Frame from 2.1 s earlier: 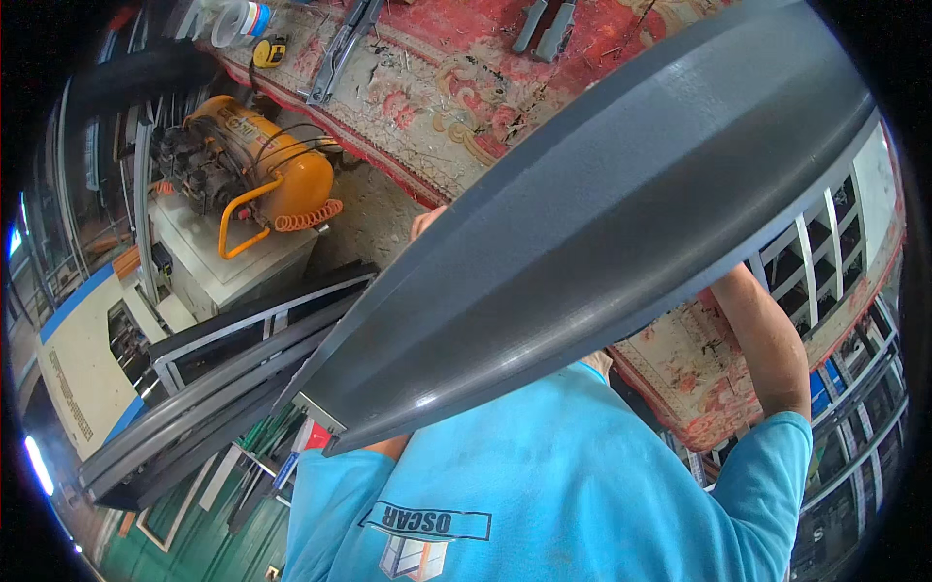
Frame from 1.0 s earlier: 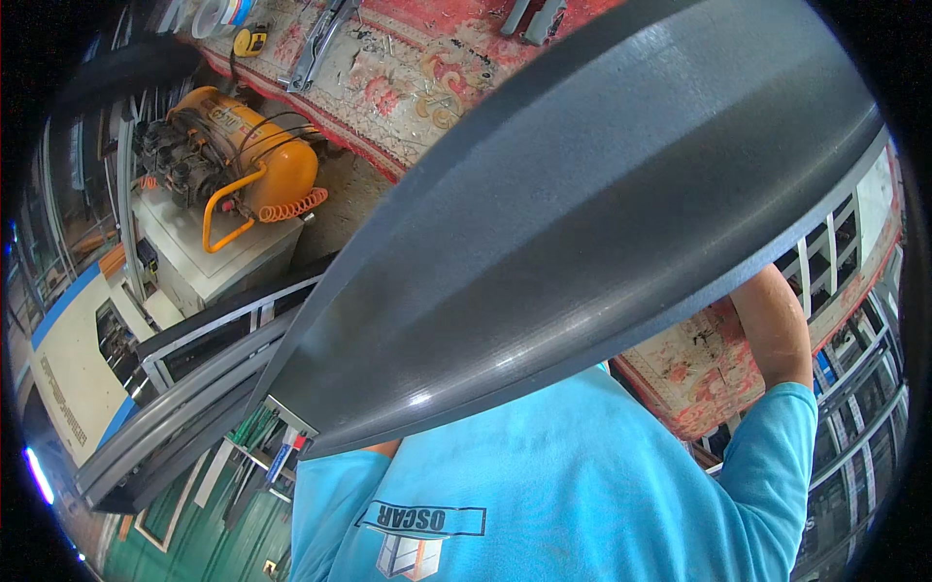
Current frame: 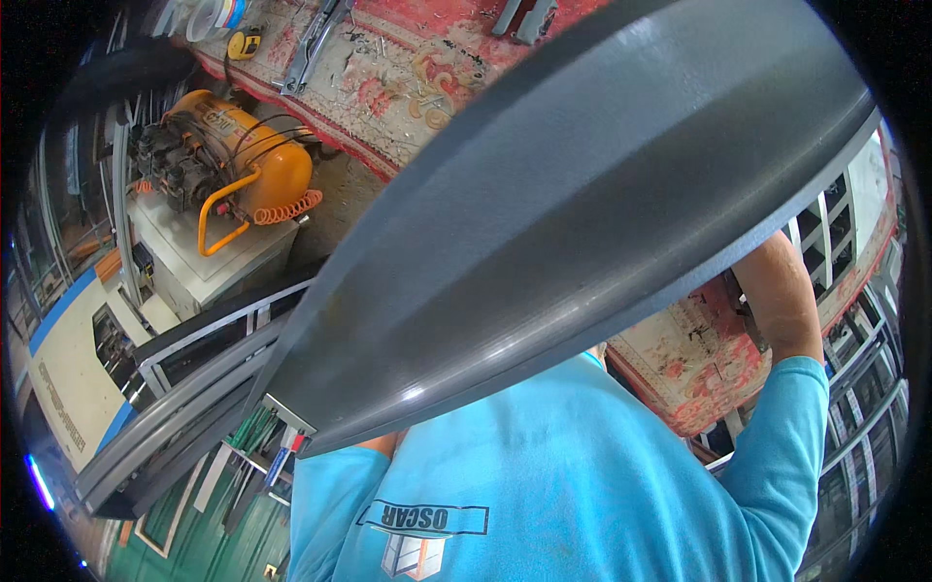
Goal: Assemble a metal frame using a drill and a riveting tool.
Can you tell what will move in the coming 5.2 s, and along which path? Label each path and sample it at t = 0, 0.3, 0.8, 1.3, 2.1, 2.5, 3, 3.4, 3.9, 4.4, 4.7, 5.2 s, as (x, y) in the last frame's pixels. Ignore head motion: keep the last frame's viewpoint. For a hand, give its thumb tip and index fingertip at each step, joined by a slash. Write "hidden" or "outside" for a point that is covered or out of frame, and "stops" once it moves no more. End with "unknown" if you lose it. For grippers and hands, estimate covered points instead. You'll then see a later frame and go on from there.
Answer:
dark gray metal frame: (582, 204) (578, 193) (599, 211) (583, 152) (558, 132) (532, 100) (514, 97) (523, 95) (553, 129) (564, 132) (562, 133) (517, 114)
green electric drill: hidden hidden hidden hidden hidden (649, 184) (634, 182) (640, 185) (635, 209) (629, 231) (621, 230) (608, 204)
right hand: (546, 169)/(522, 132) (526, 155)/(507, 123) (542, 180)/(525, 146) (549, 184)/(541, 157) (552, 191)/(531, 159) (546, 193)/(526, 157) (533, 185)/(521, 145) (539, 181)/(531, 144) (523, 192)/(521, 166) (515, 180)/(520, 162) (531, 174)/(520, 175) (575, 163)/(565, 158)

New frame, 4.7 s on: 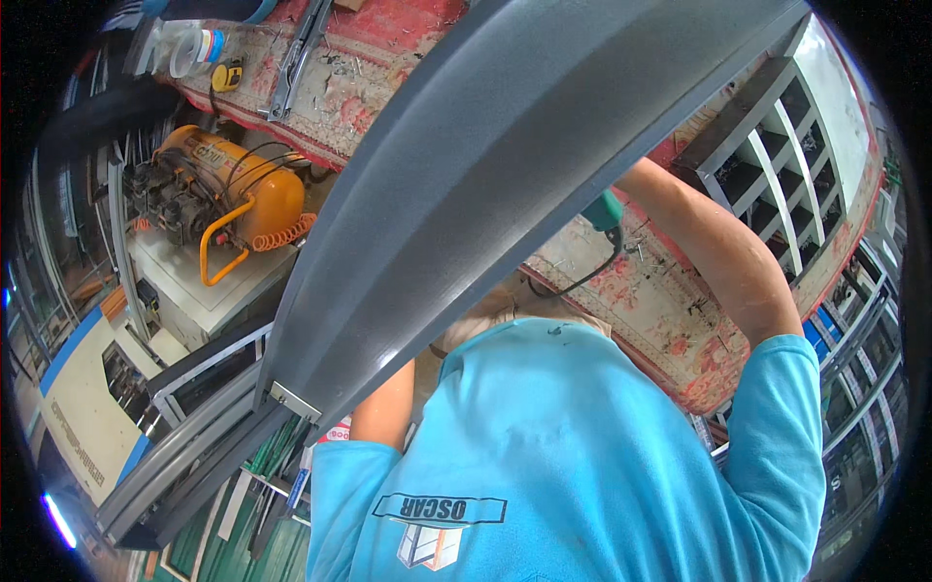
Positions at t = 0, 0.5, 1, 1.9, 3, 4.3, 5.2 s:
dark gray metal frame: (532, 124) (485, 108) outside (640, 18) (564, 83) stops
green electric drill: (600, 208) (583, 184) (639, 271) (648, 283) stops
black hand rivet gun: (484, 22) (484, 22) (484, 22) (484, 22) (568, 304) (612, 357) (567, 311)
left hand: (448, 222)/(423, 204) (450, 223)/(423, 204) (438, 220)/(416, 202) (424, 224)/(413, 201) outside (415, 98)/(410, 77) (477, 218)/(483, 218)
right hand: (510, 167)/(503, 171) (550, 151)/(543, 150) (656, 252)/(640, 247) (562, 112)/(570, 95) (563, 257)/(572, 236) (611, 359)/(612, 341) (609, 327)/(583, 288)

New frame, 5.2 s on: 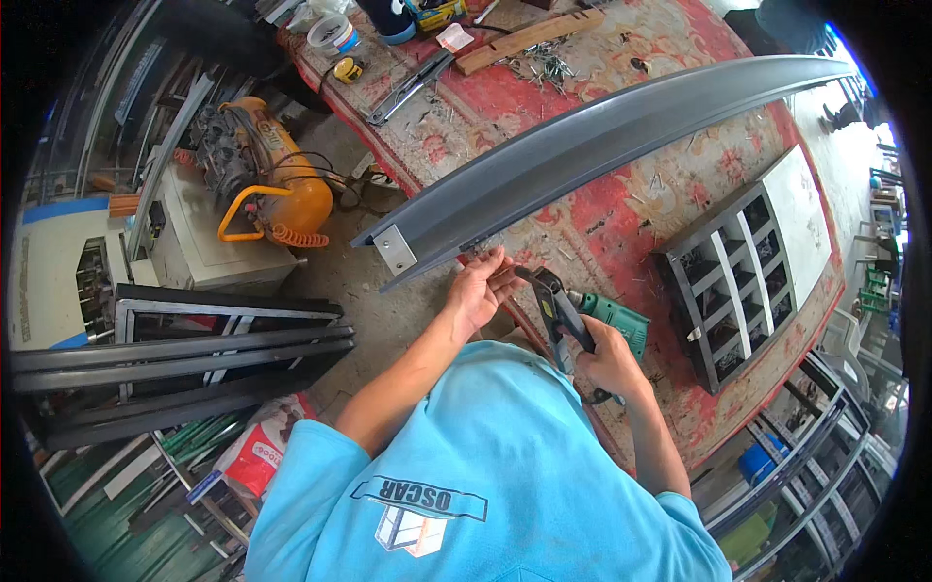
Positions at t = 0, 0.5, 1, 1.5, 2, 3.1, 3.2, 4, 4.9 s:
dark gray metal frame: (597, 145) (597, 145) (597, 145) (597, 145) (591, 179) (570, 182) (571, 182) (571, 192) (588, 203)
black hand rivet gun: (559, 316) (564, 299) (562, 298) (563, 299) (547, 304) (519, 316) (519, 317) (536, 314) (518, 341)
left hand: (497, 253)/(501, 255) (509, 239)/(512, 238) (511, 236)/(512, 235) (503, 238)/(522, 239) (483, 292)/(473, 277) (461, 268)/(444, 248) (462, 266)/(444, 247) (467, 270)/(448, 247) (455, 264)/(440, 242)
right hand: (584, 356)/(568, 321) (582, 347)/(565, 313) (582, 349)/(561, 313) (580, 349)/(564, 312) (538, 288)/(535, 294) (497, 275)/(496, 283) (497, 274)/(496, 282) (499, 269)/(511, 280) (505, 284)/(503, 290)

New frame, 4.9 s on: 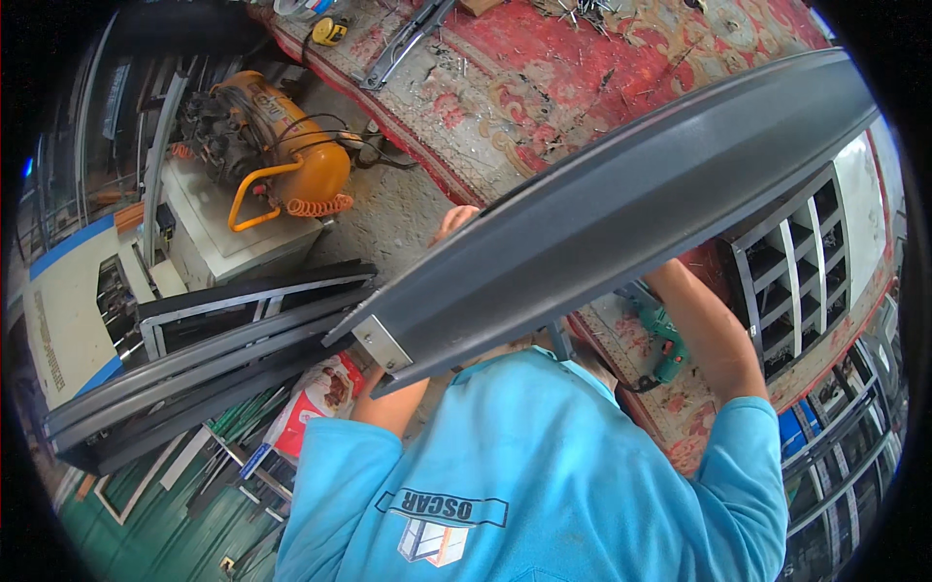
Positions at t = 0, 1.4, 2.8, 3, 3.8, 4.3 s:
dark gray metal frame: (655, 196) (663, 216) (628, 120) (614, 115) (555, 107) (537, 103)
green electric drill: (658, 327) (658, 327) (658, 327) (658, 327) (680, 348) (679, 344)
black hand rivet gun: (562, 335) (523, 228) (647, 228) (663, 234) stops
left hand: (490, 240)/(471, 215) (495, 237)/(484, 217) (488, 228)/(474, 204) (479, 241)/(462, 211) (502, 255)/(481, 193) (494, 238)/(480, 206)
right hand: (549, 272)/(546, 274) (564, 318)/(561, 304) (667, 253)/(681, 221) (692, 300)/(717, 283) (672, 327)/(690, 318) (667, 331)/(685, 321)

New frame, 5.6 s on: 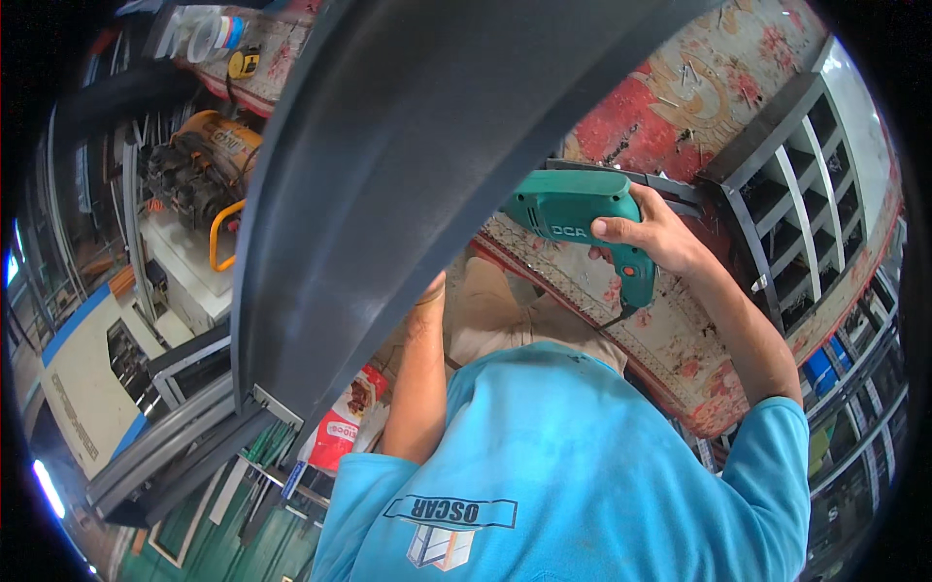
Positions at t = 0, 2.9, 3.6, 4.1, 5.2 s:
dark gray metal frame: (451, 95) (489, 131) (481, 129) (490, 103) (501, 126)
green electric drill: (575, 211) (627, 201) (620, 204) (607, 206) (587, 229)
right hand: (596, 226)/(588, 194) (549, 183)/(525, 149) (550, 187)/(535, 150) (547, 181)/(529, 148) (533, 194)/(522, 164)

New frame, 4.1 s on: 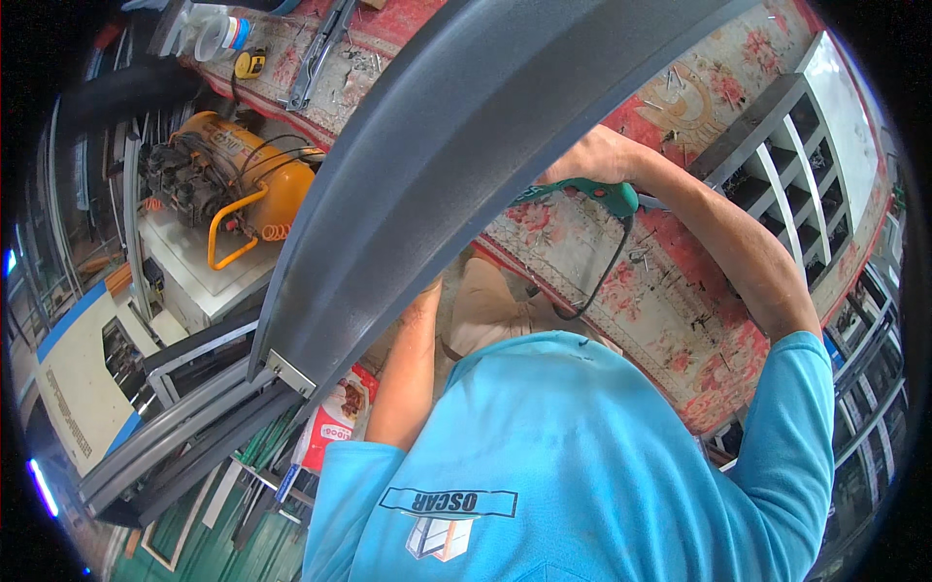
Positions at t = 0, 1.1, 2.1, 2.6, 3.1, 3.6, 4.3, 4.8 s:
dark gray metal frame: (488, 95) (496, 113) (501, 116) (536, 60) (639, 5) (649, 23) stops
green electric drill: (590, 191) (567, 205) (605, 251) (658, 324) (658, 306) (629, 314) stops
black hand rivet gun: (650, 202) (650, 202) (650, 202) (650, 202) (650, 202) (609, 187) (554, 171) (641, 224)
left hand: (412, 238)/(391, 224) (400, 243)/(387, 219) (417, 233)/(403, 215) (421, 226)/(404, 200) (444, 255)/(411, 208) (393, 128)/(390, 108) outside (399, 98)/(403, 97)
right hand: (537, 177)/(520, 147) (524, 189)/(513, 163) (655, 215)/(642, 212) (679, 287)/(654, 282) (665, 280)/(686, 269) (605, 195)/(622, 155) (609, 186)/(607, 158) (628, 242)/(644, 211)

